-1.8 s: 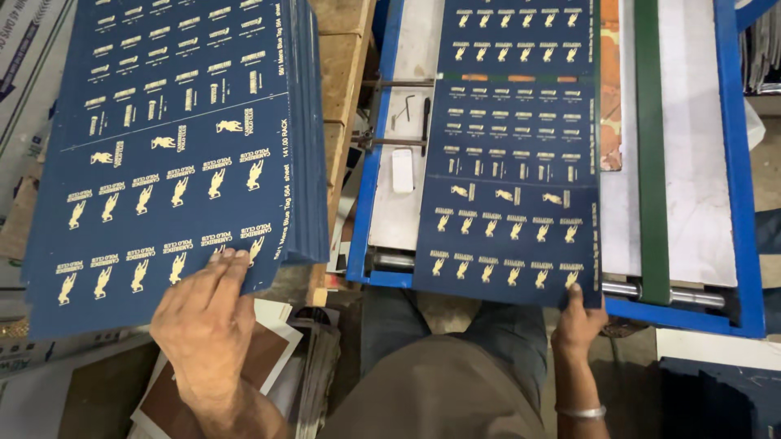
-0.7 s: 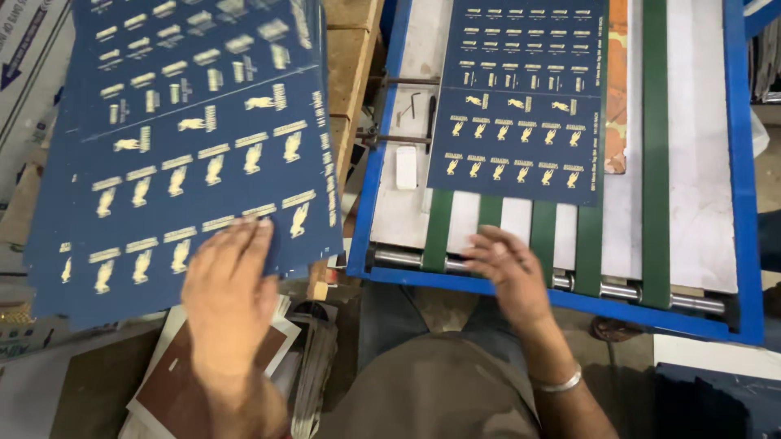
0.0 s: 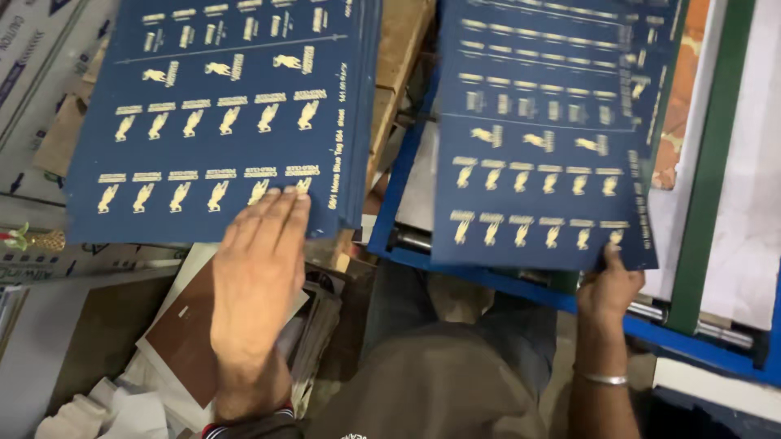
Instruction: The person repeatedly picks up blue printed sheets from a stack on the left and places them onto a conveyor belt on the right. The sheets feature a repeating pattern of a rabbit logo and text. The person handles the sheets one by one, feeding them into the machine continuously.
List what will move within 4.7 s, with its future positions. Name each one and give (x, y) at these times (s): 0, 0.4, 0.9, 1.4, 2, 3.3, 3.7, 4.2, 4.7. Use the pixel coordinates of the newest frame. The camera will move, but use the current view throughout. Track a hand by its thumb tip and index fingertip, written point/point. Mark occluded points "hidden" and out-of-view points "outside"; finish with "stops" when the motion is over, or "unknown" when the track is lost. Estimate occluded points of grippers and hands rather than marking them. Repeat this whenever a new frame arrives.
blue printed sheet: (543, 128) (571, 172) (557, 187) (572, 141) (630, 10) (630, 10) (630, 10) (630, 10) hidden
blue printed sheet: (226, 73) (235, 82) (240, 82) (246, 78) (251, 94) (550, 200) (559, 178) (571, 132) (608, 15)
blue printed sheet: hidden hidden hidden hidden (101, 142) (228, 65) (231, 71) (230, 67) (222, 66)
left hand: (298, 236)/(301, 198) (297, 237)/(299, 195) (288, 237)/(296, 198) (293, 242)/(297, 201) (313, 244)/(318, 202) (284, 220)/(287, 177) (280, 216)/(287, 189) (274, 229)/(284, 193) (254, 236)/(259, 194)
right hand: (609, 242)/(621, 231) (611, 285)/(623, 278) (590, 299)/(596, 292) (589, 248)/(585, 247) (500, 261)/(485, 234) (586, 318)/(597, 310) (590, 286)/(601, 278) (585, 234)/(580, 233) (547, 247)/(537, 239)

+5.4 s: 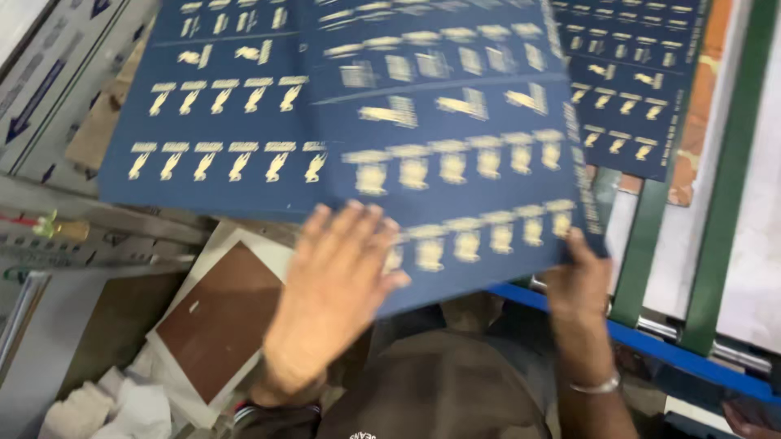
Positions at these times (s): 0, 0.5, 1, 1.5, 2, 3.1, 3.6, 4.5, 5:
blue printed sheet: (445, 116) (598, 169) (585, 193) (601, 149) (650, 26) (650, 26) (650, 26) hidden hidden
blue printed sheet: (220, 73) (273, 55) (283, 57) (286, 57) (265, 54) (616, 169) (600, 187) (654, 89) (654, 89)
blue printed sheet: hidden hidden hidden hidden (329, 134) (272, 53) (285, 51) (293, 56) (404, 93)
left hand: (402, 274)/(388, 221) (309, 214)/(319, 182) (305, 216)/(316, 187) (307, 221)/(318, 192) (247, 174)/(245, 152) (313, 200)/(317, 182) (301, 203)/(316, 170) (293, 226)/(301, 182) (477, 304)/(476, 247)
right hand: (568, 230)/(576, 211) (647, 281)/(663, 274) (613, 311)/(619, 303) (615, 253)/(619, 251) (570, 250)/(560, 238) (642, 287)/(655, 278) (611, 320)/(616, 312) (600, 265)/(590, 260) (495, 248)/(478, 227)

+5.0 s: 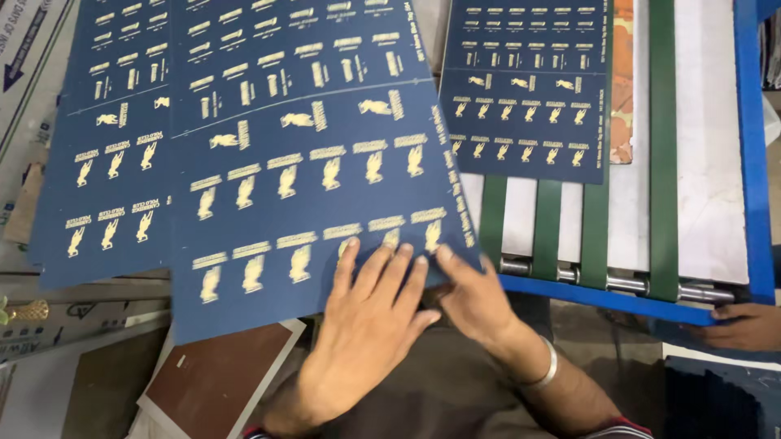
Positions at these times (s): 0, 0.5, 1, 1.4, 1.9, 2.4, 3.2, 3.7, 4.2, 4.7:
blue printed sheet: (305, 128) (523, 122) (526, 187) (519, 169) (525, 128) (517, 10) stops
blue printed sheet: (110, 128) (164, 106) (184, 96) (187, 105) (181, 108) (230, 125) (546, 135) (517, 194) (527, 163) (528, 120)
blue printed sheet: hidden hidden hidden hidden hidden (74, 145) (165, 106) (175, 103) (180, 98) (172, 99)
left hand: (431, 314)/(418, 258) (257, 238)/(252, 204) (253, 236)/(254, 199) (246, 238)/(255, 207) (251, 255)/(256, 213) (316, 257)/(324, 222) (260, 234)/(260, 198) (252, 238)/(256, 195) (252, 225)/(255, 202) (251, 231)/(254, 206)
right hand: (445, 251)/(428, 233) (599, 227)/(619, 222) (590, 295)/(600, 284) (583, 272)/(590, 260) (569, 231)/(566, 228) (478, 258)/(461, 228) (614, 232)/(632, 226) (581, 298)/(589, 288) (584, 264)/(590, 256) (566, 223)/(562, 220)

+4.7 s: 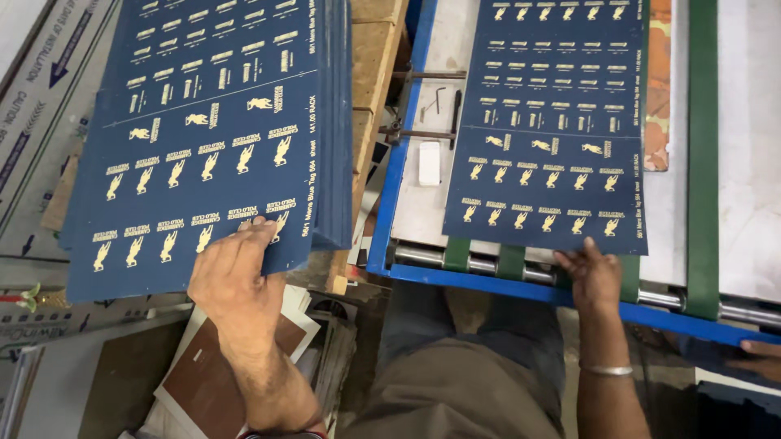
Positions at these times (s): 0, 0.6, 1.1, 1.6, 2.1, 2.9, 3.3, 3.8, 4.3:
blue printed sheet: (549, 137) (546, 30) (546, 30) (546, 30) (546, 30) (546, 30) hidden hidden hidden
blue printed sheet: (199, 119) (208, 167) (447, 150) (521, 177) (527, 196) (548, 103) stops
blue printed sheet: hidden (77, 195) (161, 144) (182, 116) (184, 111) (196, 107) (262, 127) (478, 131) (538, 186)
blue printed sheet: hidden hidden hidden hidden hidden hidden (99, 156) (174, 116) (181, 111)
left hand: (268, 246)/(273, 223) (408, 282)/(407, 237) (280, 243)/(274, 205) (284, 263)/(271, 230) (244, 255)/(241, 213) (240, 257)/(238, 218) (355, 274)/(362, 239) (286, 251)/(266, 216) (264, 247)/(253, 206)
right hand: (587, 242)/(583, 238) (462, 266)/(439, 226) (595, 233)/(601, 215) (610, 284)/(621, 268) (604, 315)/(611, 303) (566, 253)/(564, 250) (450, 291)/(435, 254) (573, 231)/(588, 212) (605, 295)/(612, 293)

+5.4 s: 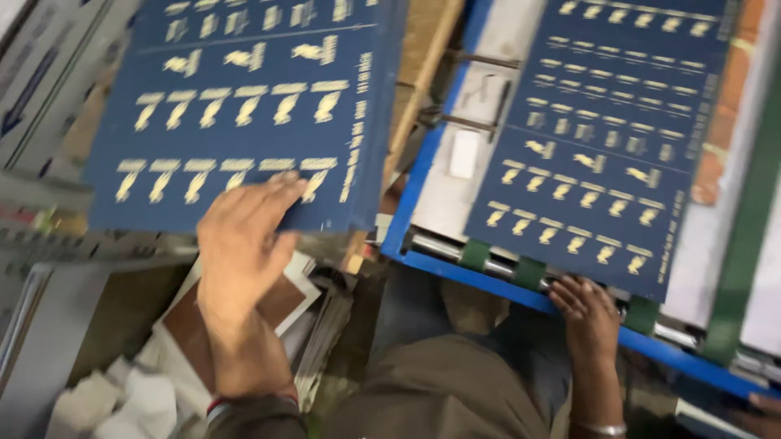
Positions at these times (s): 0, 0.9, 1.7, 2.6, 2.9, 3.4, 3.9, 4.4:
blue printed sheet: (244, 67) (563, 154) (574, 218) (604, 158) (626, 123) stops
blue printed sheet: hidden (238, 97) (237, 58) (242, 67) (227, 63) (419, 85) (597, 156) (603, 196)
blue printed sheet: hidden hidden hidden hidden (307, 171) (307, 171) (247, 69) (261, 55)
left hand: (293, 222)/(299, 183) (330, 213)/(295, 146) (308, 181)/(289, 167) (301, 231)/(299, 196) (248, 192)/(245, 163) (449, 307)/(436, 246) (298, 216)/(303, 176) (292, 214)/(303, 178)
right hand: (588, 286)/(580, 277) (646, 277)/(660, 265) (612, 352)/(628, 343) (622, 290)/(621, 285) (570, 282)/(565, 271) (523, 246)/(524, 223) (657, 282)/(678, 282) (606, 361)/(619, 351)

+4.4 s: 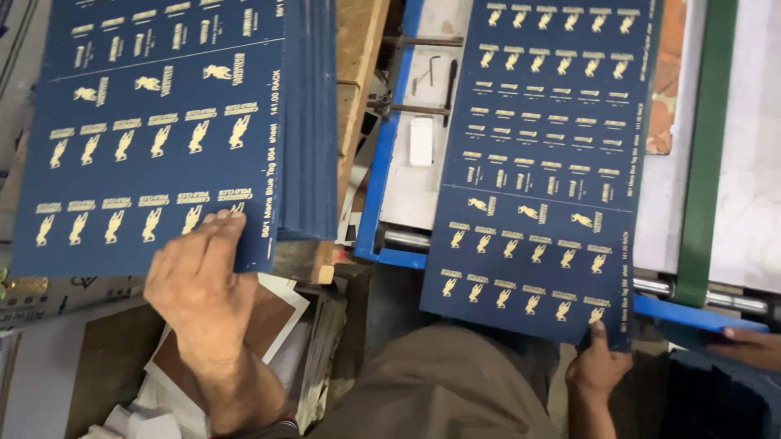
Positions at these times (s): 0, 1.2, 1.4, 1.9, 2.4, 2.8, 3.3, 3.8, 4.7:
blue printed sheet: (537, 201) (587, 109) (587, 109) (587, 109) (587, 109) (587, 109) (587, 109) hidden hidden
blue printed sheet: (153, 91) (139, 95) (140, 103) (301, 155) (554, 143) (530, 194) (550, 171) (559, 34) (559, 34)
blue printed sheet: hidden hidden (231, 188) (231, 188) (128, 84) (135, 82) (138, 87) (128, 89) (382, 141)
left hand: (235, 254)/(237, 214) (204, 266)/(198, 226) (165, 258)/(164, 227) (402, 341)/(377, 280) (250, 241)/(231, 201) (238, 234)/(229, 218) (242, 244)/(234, 221) (202, 265)/(193, 226) (325, 329)/(293, 270)
right hand: (594, 322)/(605, 310) (571, 269)/(567, 258) (529, 258)/(521, 243) (463, 243)/(461, 216) (619, 244)/(634, 236) (596, 312)/(606, 298) (599, 273)/(611, 261) (578, 253)/(570, 248) (535, 223)/(530, 205)

